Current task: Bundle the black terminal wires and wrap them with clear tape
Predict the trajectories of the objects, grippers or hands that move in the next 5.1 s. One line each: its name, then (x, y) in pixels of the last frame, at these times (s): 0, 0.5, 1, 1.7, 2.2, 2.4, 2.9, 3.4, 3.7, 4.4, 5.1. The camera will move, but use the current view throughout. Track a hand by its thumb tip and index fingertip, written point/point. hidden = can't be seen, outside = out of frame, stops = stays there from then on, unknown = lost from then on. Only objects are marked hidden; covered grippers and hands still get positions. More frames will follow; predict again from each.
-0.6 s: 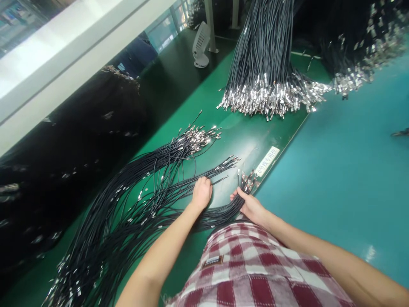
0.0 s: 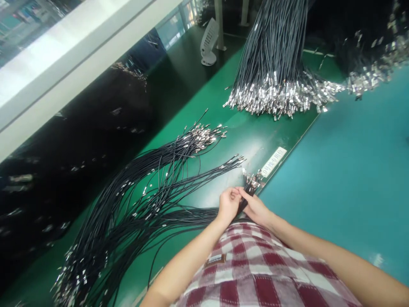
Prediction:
bundle of black terminal wires: (201, 217) (208, 215) (209, 214) (210, 215) (197, 213) (201, 215) (209, 215) (208, 215) (205, 215) (190, 211) (199, 216)
left hand: (238, 193)/(240, 195) (209, 179)/(210, 181) (207, 189)/(210, 187) (220, 182)/(222, 180) (228, 186)/(230, 188) (235, 198)/(239, 200) (212, 181)/(213, 182) (215, 185)/(217, 183) (216, 172)/(218, 171) (226, 195)/(226, 203) (231, 200)/(233, 206)

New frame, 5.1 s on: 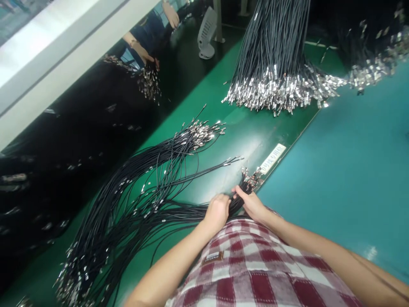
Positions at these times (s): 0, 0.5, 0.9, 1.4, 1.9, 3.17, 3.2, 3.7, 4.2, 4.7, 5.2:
bundle of black terminal wires: (198, 214) (205, 213) (208, 213) (197, 213) (204, 213) (196, 221) (195, 221) (193, 219) (193, 219) (200, 215) (201, 214)
left hand: (230, 198)/(232, 204) (204, 174)/(205, 176) (215, 198)/(215, 200) (232, 194)/(235, 199) (205, 173)/(205, 172) (197, 186)/(193, 183) (195, 186)/(189, 181) (191, 199)/(185, 201) (209, 166)/(211, 168) (209, 174)/(209, 174) (209, 175)/(210, 173)

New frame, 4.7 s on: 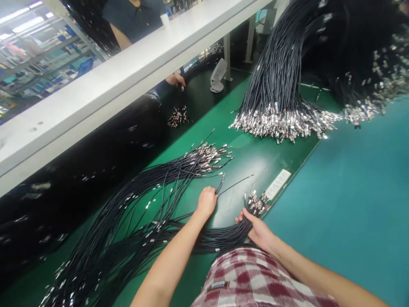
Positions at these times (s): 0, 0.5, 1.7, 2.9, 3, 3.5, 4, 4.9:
bundle of black terminal wires: (206, 240) (207, 238) (195, 237) (189, 231) (191, 232) (193, 241) (197, 239) (197, 234)
left hand: (215, 195)/(216, 195) (216, 196)/(217, 194) (186, 187)/(187, 187) (234, 189)/(236, 191) (236, 195)/(238, 199) (188, 191)/(187, 188) (207, 203)/(210, 209) (228, 220)/(230, 227)

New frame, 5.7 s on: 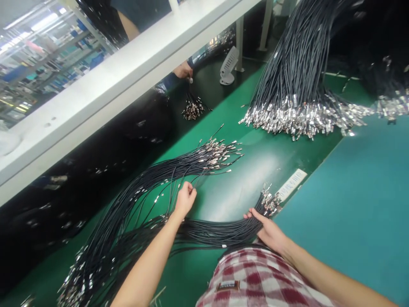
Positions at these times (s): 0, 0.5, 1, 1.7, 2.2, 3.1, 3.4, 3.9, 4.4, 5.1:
bundle of black terminal wires: (201, 233) (199, 232) (198, 234) (217, 234) (196, 231) (206, 239) stops
left hand: (195, 191)/(196, 191) (226, 232)/(227, 238) (194, 190)/(191, 190) (234, 205)/(232, 210) (226, 230)/(225, 238) (204, 224)/(206, 228) (212, 209)/(206, 206) (211, 182)/(211, 187) (186, 187)/(187, 185) unknown

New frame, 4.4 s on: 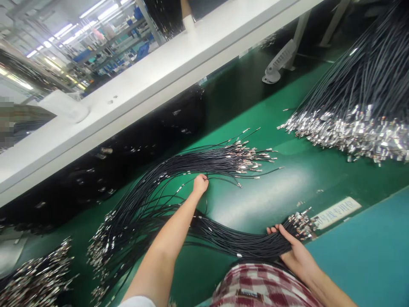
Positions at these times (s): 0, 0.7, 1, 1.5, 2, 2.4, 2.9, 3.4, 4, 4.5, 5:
bundle of black terminal wires: (219, 235) (219, 236) (217, 230) (213, 229) (222, 229) (219, 231) (216, 232) (215, 230) (219, 231) (217, 229) (222, 229)
loose bunch of black terminal wires: (163, 171) (163, 171) (172, 161) (173, 165) (173, 165) (173, 165) (173, 165) (173, 163) (180, 166) stops
right hand: (274, 225)/(276, 226) (275, 225)/(277, 225) (276, 224)/(276, 225) (276, 222)/(277, 224) (284, 226)/(277, 220) (280, 224)/(276, 226) (278, 225)/(276, 226) (277, 224)/(275, 225) (278, 223)/(275, 225) (278, 223)/(276, 225) (281, 227)/(278, 226)

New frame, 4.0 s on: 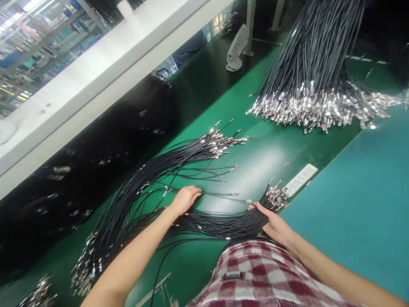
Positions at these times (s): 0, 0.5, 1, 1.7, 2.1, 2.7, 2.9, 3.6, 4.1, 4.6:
left hand: (199, 192)/(202, 191) (197, 177)/(200, 176) (238, 213)/(237, 222) (217, 183)/(218, 184) (227, 191)/(227, 194) (246, 199)/(245, 203) (246, 199)/(246, 203) (252, 208)/(253, 213) (242, 206)/(244, 208) (202, 196)/(203, 198)

